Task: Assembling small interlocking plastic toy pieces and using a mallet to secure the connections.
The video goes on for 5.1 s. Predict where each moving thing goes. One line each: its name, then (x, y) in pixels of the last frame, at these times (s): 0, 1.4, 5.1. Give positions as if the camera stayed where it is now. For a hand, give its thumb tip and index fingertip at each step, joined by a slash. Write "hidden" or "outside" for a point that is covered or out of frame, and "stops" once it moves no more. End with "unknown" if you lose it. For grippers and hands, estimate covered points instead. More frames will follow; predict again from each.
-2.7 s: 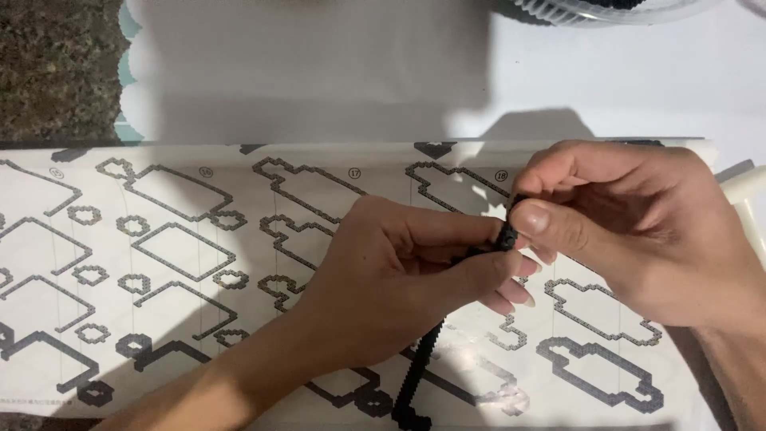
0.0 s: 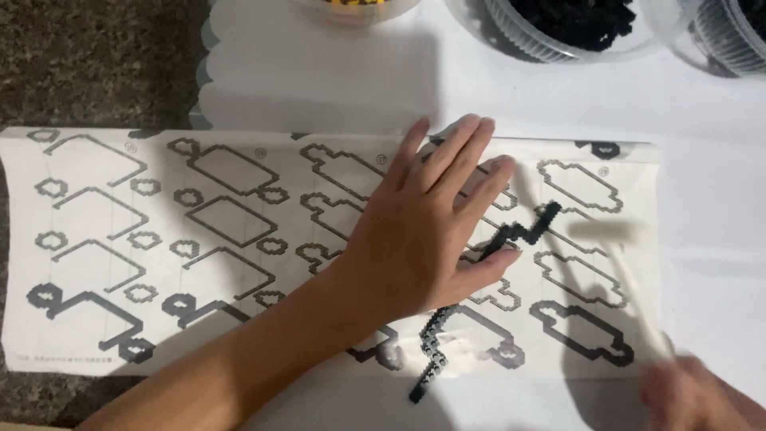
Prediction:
small white plastic mallet: (630, 281) (589, 277) hidden
left hand: (522, 250)/(512, 165) (524, 262)/(503, 170) (511, 250)/(486, 166)
right hand: (573, 402)/(587, 428) (633, 377)/(633, 418) unknown

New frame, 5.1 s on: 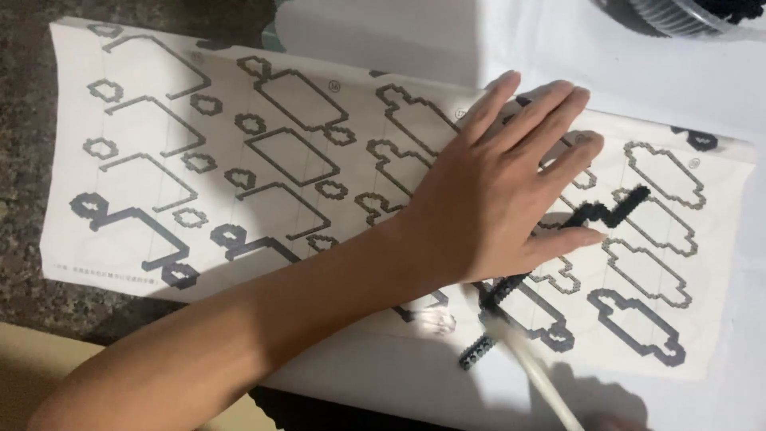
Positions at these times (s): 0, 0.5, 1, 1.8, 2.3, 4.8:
black zigzag brick assembly: (535, 257) (517, 262) (507, 286) (532, 274) (581, 261) (651, 275)
small white plastic mallet: hidden hidden (724, 130) (695, 105) stops
left hand: (603, 238)/(593, 142) (595, 210)/(588, 147) (593, 204)/(579, 197) (586, 228)/(574, 196) (653, 203)/(651, 183) (621, 218)/(625, 235)

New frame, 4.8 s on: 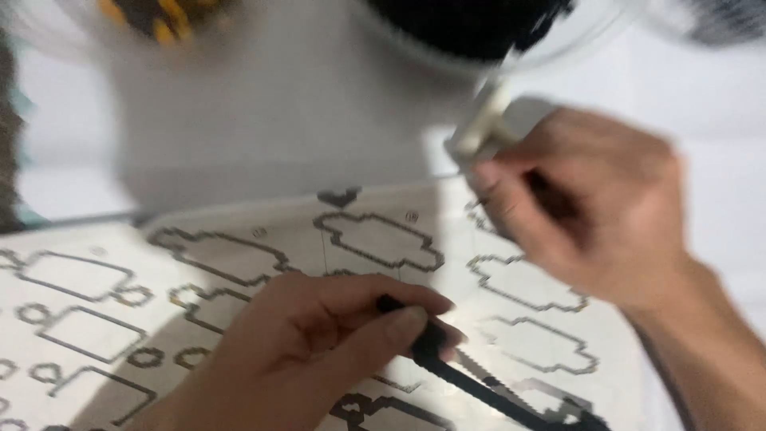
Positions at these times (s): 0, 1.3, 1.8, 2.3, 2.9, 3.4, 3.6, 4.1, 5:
black zigzag brick assembly: (467, 383) hidden hidden hidden (355, 377) (359, 374) (348, 381) (343, 396) (364, 391)
tiny black brick: hidden outside outside (298, 26) (418, 260) (415, 268) (405, 274) (416, 259) (441, 283)
right hand: (485, 162)/(492, 180) outside outside (517, 246)/(503, 216) (425, 275)/(431, 257) (409, 296)/(414, 275) (408, 299)/(407, 276) (423, 288)/(415, 252) (451, 303)/(437, 282)

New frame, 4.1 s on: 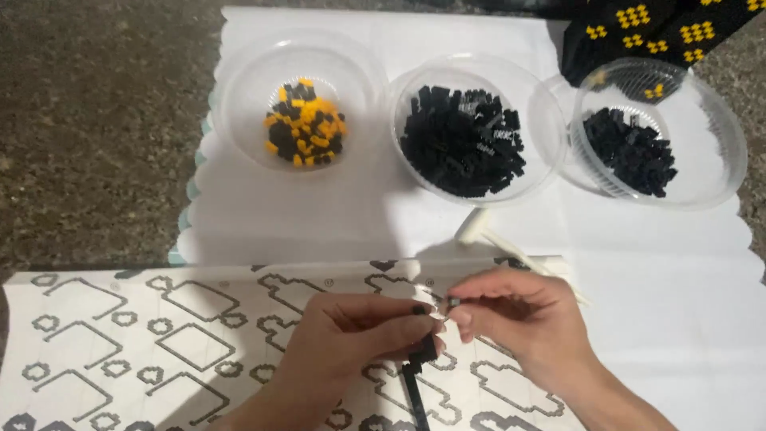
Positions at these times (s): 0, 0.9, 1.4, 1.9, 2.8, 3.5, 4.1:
black zigzag brick assembly: (412, 378) (422, 381) (424, 380) (431, 374) (431, 375) (399, 370) (404, 374)
tiny black brick: (454, 302) (471, 311) (475, 294) (480, 316) (479, 315) (469, 319) (467, 324)
left hand: (428, 324)/(438, 308) (417, 316)/(415, 314) (419, 315)/(432, 314) (427, 327)/(437, 310) (424, 323)/(436, 307) (426, 333)/(431, 316) (431, 352)/(442, 315)
right hand: (458, 319)/(454, 296) (478, 322)/(469, 309) (479, 306)/(473, 295) (479, 331)/(478, 313) (481, 330)/(480, 314) (472, 330)/(469, 316) (468, 332)/(465, 323)

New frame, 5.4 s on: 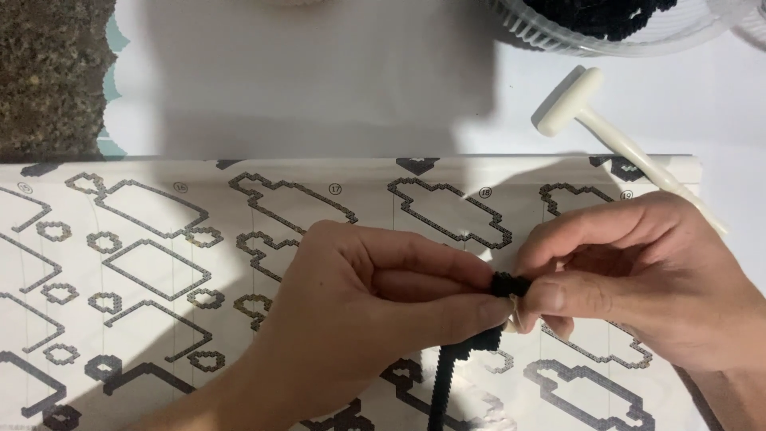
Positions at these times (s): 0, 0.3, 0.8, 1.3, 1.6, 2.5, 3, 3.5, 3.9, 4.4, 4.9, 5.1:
black zigzag brick assembly: (449, 357) (447, 358) (447, 357) (447, 359) (444, 360) (445, 359) (441, 361) (442, 364) (436, 370) (446, 374) stops
tiny black brick: (521, 285) (520, 286) (519, 286) (517, 287) (518, 289) (511, 285) (502, 276) (498, 272) (514, 278) (526, 298) stops
left hand: (498, 309)/(501, 280) (499, 308)/(502, 280) (494, 308)/(498, 278) (498, 313)/(502, 280) (492, 309)/(499, 280) (493, 310)/(500, 278) (486, 302)/(494, 266) (488, 303)/(484, 268) (493, 324)/(500, 277) (501, 327)/(506, 289) (502, 329)/(507, 296) (503, 327)/(508, 296)
right hand: (537, 299)/(514, 287) (535, 299)/(513, 283) (530, 298)/(508, 289) (528, 300)/(505, 290) (525, 302)/(508, 292) (523, 302)/(501, 284) (514, 296)/(496, 280) (512, 292)/(491, 280) (527, 299)/(507, 288) (535, 312)/(513, 306) (534, 321)/(514, 311) (532, 317)/(517, 312)

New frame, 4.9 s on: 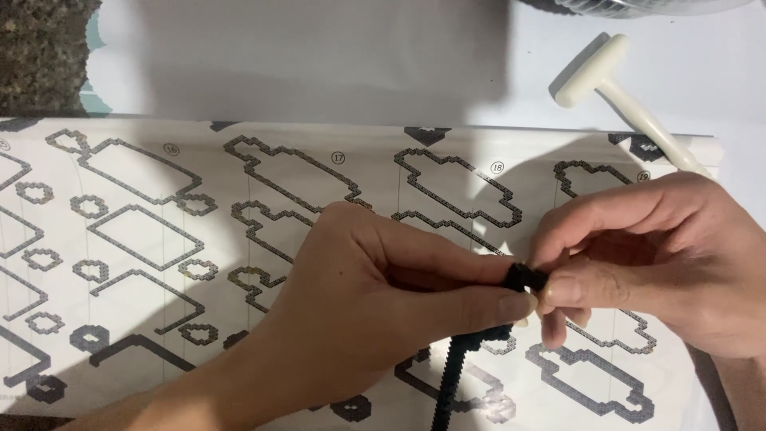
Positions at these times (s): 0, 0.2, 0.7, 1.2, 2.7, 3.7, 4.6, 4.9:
tiny black brick: (536, 280) (537, 277) (535, 277) (544, 271) (534, 278) (530, 275) (522, 269) (531, 272)
left hand: (520, 305)/(523, 272) (521, 303)/(525, 272) (517, 301)/(522, 268) (515, 295)/(525, 263) (518, 302)/(523, 267) (513, 298)/(520, 265) (507, 289)/(510, 259) (510, 299)/(520, 262)
right hand: (549, 299)/(527, 289) (547, 295)/(530, 290) (542, 296)/(527, 290) (550, 286)/(530, 279) (541, 297)/(527, 287) (536, 297)/(523, 285) (533, 295)/(511, 270) (538, 296)/(522, 275)

